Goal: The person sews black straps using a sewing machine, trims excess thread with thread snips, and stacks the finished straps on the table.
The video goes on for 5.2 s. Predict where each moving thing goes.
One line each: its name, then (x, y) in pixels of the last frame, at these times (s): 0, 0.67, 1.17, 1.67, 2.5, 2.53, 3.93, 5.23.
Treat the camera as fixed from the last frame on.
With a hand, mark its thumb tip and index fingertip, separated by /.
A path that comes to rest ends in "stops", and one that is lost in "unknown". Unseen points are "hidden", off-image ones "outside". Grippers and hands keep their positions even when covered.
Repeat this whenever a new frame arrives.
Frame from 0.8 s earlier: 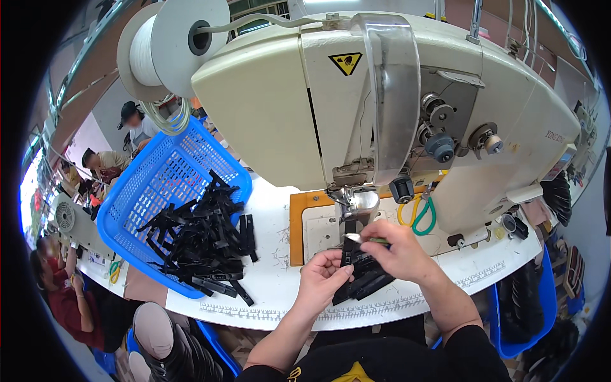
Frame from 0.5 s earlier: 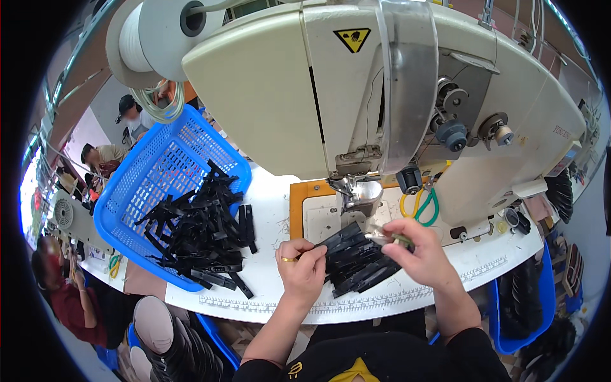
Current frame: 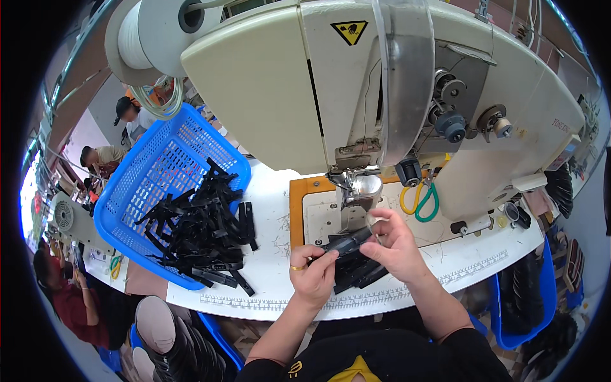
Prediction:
metal thread snips: (375, 232) (357, 253) (414, 240) (372, 281) (384, 192) (384, 191) (399, 224) (393, 181)
black strap: (344, 245) (355, 241) (347, 246) (347, 246) hidden hidden hidden hidden
black strap: (243, 223) (243, 223) (243, 223) (237, 238) (368, 173) (369, 171) (390, 184) (364, 171)
left hand: (333, 256)/(334, 253) (340, 255)/(339, 241) (303, 247)/(292, 229) (240, 246)/(241, 238) (350, 173)/(348, 175) (351, 172)/(349, 174) (389, 210)/(391, 202) (345, 169)/(346, 175)
right hand: (365, 239)/(369, 228) (362, 260)/(363, 244) (396, 241)/(406, 217) (356, 281)/(361, 272) (390, 187)/(382, 169) (391, 186)/(383, 168) (404, 214)/(394, 195) (400, 177)/(401, 172)

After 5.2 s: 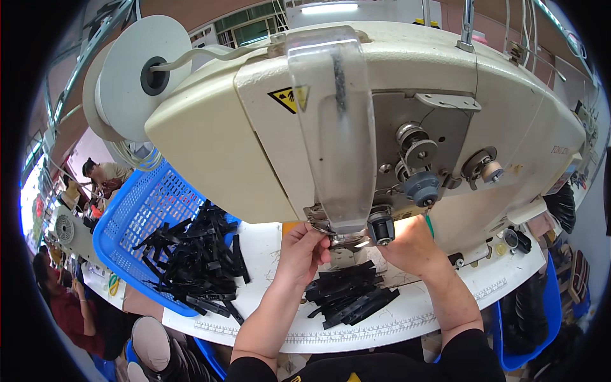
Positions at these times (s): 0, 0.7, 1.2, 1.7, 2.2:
metal thread snips: (366, 242) (371, 252) (372, 310) (357, 296) (363, 295)
black strap: (333, 235) (338, 262) (342, 283) (344, 312) (334, 315)
left hand: (320, 227)/(320, 233) (319, 246)/(321, 252) (343, 287)/(349, 278) (345, 307)/(347, 297) (338, 310)/(340, 299)
right hand: (374, 237)/(374, 232) (376, 245)/(373, 235) (358, 306)/(356, 291) (358, 307)/(356, 289) (359, 304)/(357, 286)

